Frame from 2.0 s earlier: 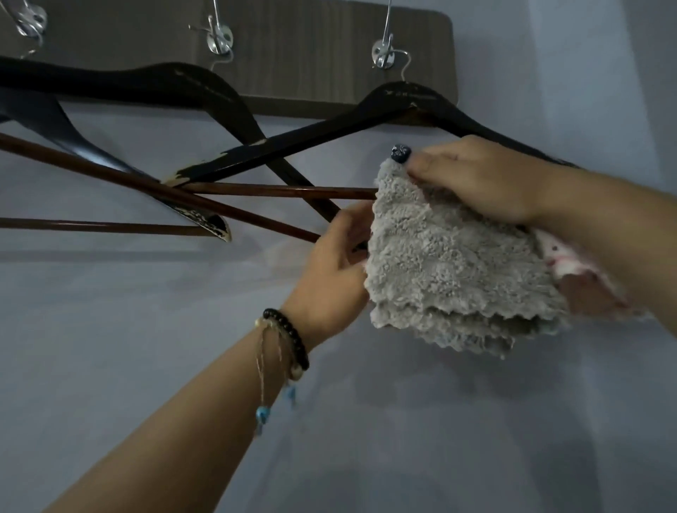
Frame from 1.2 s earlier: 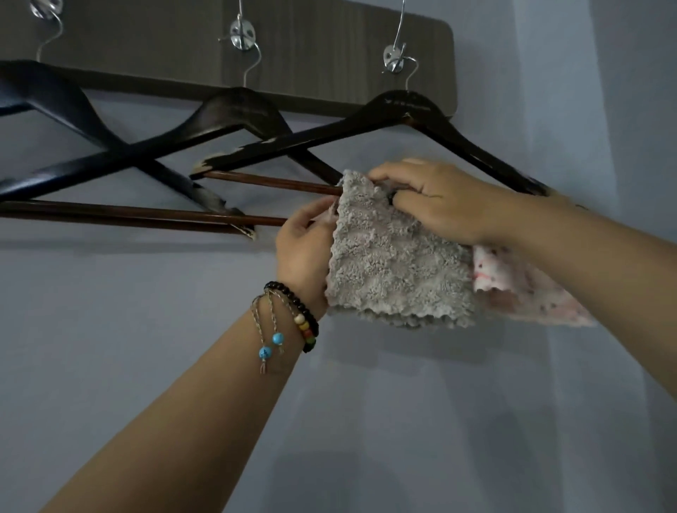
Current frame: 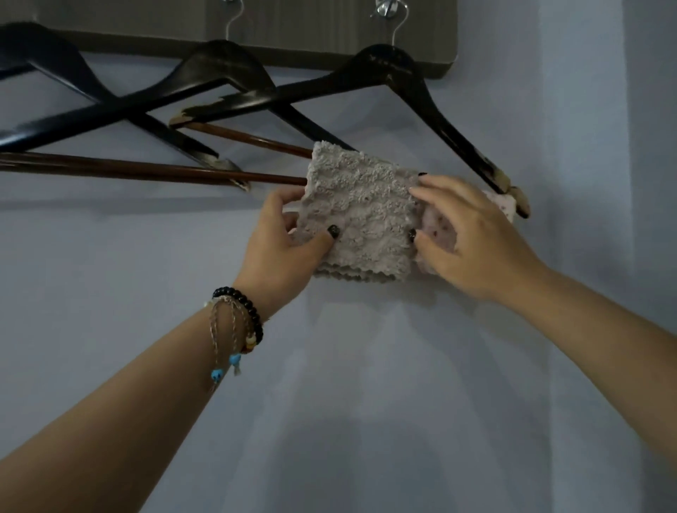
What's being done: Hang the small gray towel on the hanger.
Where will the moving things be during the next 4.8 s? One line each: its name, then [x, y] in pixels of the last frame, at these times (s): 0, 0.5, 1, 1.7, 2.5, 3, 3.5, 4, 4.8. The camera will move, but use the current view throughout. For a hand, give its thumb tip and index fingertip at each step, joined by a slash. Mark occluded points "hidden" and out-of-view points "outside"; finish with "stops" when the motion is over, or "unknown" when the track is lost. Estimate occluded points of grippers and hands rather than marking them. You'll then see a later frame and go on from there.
small gray towel: [360, 214] [377, 222] stops
dark wooden hanger with chipped ends: [387, 65] [358, 14] hidden hidden hidden hidden hidden hidden hidden
left hand: [329, 228]/[310, 193] [189, 404]/[200, 344] unknown
right hand: [414, 233]/[413, 190] [343, 443]/[349, 347] unknown

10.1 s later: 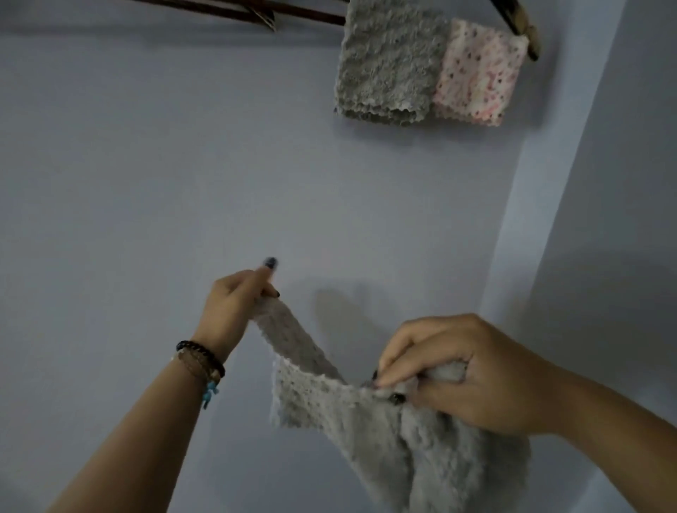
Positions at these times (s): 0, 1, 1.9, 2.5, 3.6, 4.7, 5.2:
small gray towel: [344, 413] [321, 378] [347, 397] [340, 370] [319, 342] [304, 34] [310, 54]
small gray towel: [465, 460] [404, 378] [421, 376] [440, 377] [416, 365] [406, 76] [384, 118]
left hand: [276, 270]/[262, 302] [315, 306]/[323, 288] [356, 347]/[350, 336] [316, 290]/[318, 252] [311, 265]/[312, 245] outside outside
right hand: [398, 383]/[373, 385] [358, 308]/[352, 306] [378, 287]/[376, 268] [409, 289]/[401, 271] [364, 248]/[379, 260] outside [340, 3]/outside

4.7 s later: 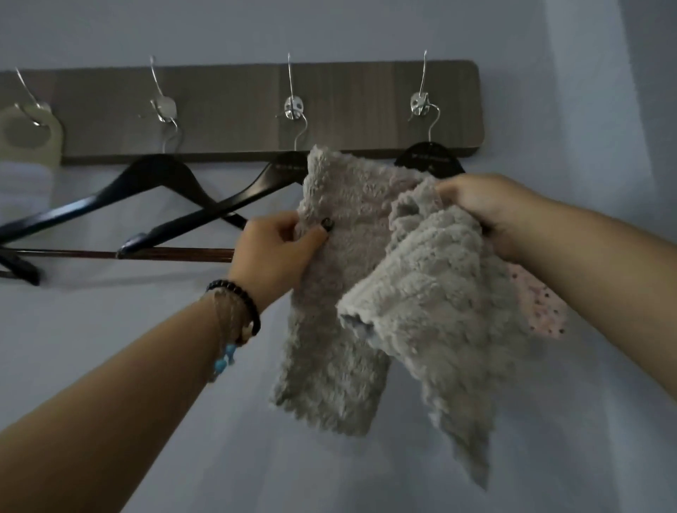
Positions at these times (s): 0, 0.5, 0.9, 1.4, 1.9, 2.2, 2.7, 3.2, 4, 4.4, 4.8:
small gray towel: [333, 286] [337, 289] [354, 297] [376, 298] [396, 316] [394, 314] [380, 311] [351, 302] [347, 288] [355, 281] [368, 292]
small gray towel: [444, 317] [424, 346] [437, 355] [464, 377] [528, 378] [524, 368] [491, 375] [459, 466] [475, 425] [495, 444] [522, 465]
left hand: [323, 224]/[316, 239] [320, 214]/[313, 218] [348, 223]/[335, 230] [370, 230]/[349, 236] [367, 216]/[386, 224] [369, 250]/[390, 234] [344, 281]/[332, 289] [331, 248]/[326, 245] [334, 264]/[342, 249] [333, 250]/[329, 225] [329, 263]/[334, 254]
right hand: [411, 213]/[407, 215] [367, 248]/[368, 200] [363, 261]/[394, 187] [383, 236]/[402, 200] [382, 268]/[373, 234] [394, 273]/[376, 243] [389, 279]/[374, 247] [328, 331]/[369, 280] [343, 290]/[355, 238] [377, 342]/[368, 249] [391, 345]/[356, 285]

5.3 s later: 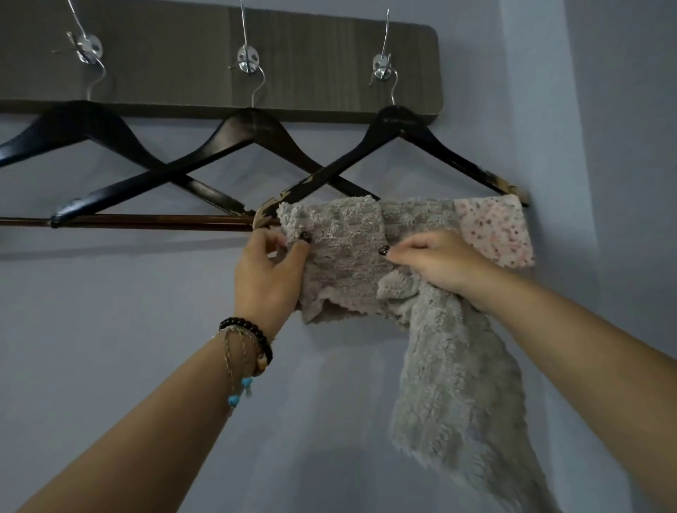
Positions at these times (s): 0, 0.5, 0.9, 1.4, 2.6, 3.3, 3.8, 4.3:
small gray towel: [338, 259] [327, 258] [329, 262] [309, 264] stops
small gray towel: [465, 391] [411, 388] [457, 352] [397, 309] [308, 239] [407, 262] [409, 275] [409, 285]
dark wooden hanger: [253, 126] [253, 126] [253, 126] [253, 126] outside [215, 62] [250, 112] [242, 117]
left hand: [302, 235]/[292, 242] [282, 228]/[264, 226] [284, 227]/[260, 212] [210, 199]/[204, 183] [10, 36]/outside [140, 126]/[139, 120] [186, 160]/[185, 152] [176, 181]/[162, 137]
right hand: [379, 253]/[384, 257] [360, 257]/[370, 277] [367, 240]/[369, 203] [293, 184]/[302, 168] [236, 106]/[255, 75] [330, 125]/[340, 115] [346, 164]/[349, 158] [346, 164]/[365, 139]

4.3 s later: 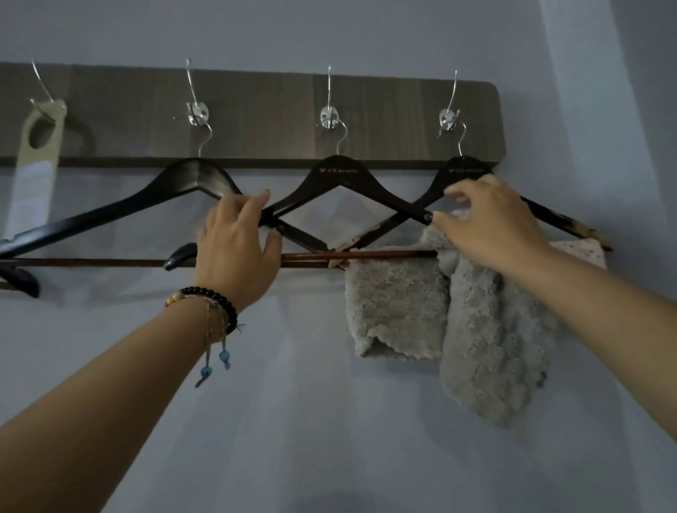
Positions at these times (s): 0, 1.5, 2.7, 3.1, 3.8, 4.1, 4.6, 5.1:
small gray towel: [495, 328] hidden hidden hidden [429, 483] [429, 348] [415, 290] [437, 273]
dark wooden hanger: [340, 171] hidden [339, 172] [339, 172] [339, 172] [339, 172] [339, 172] [328, 163]

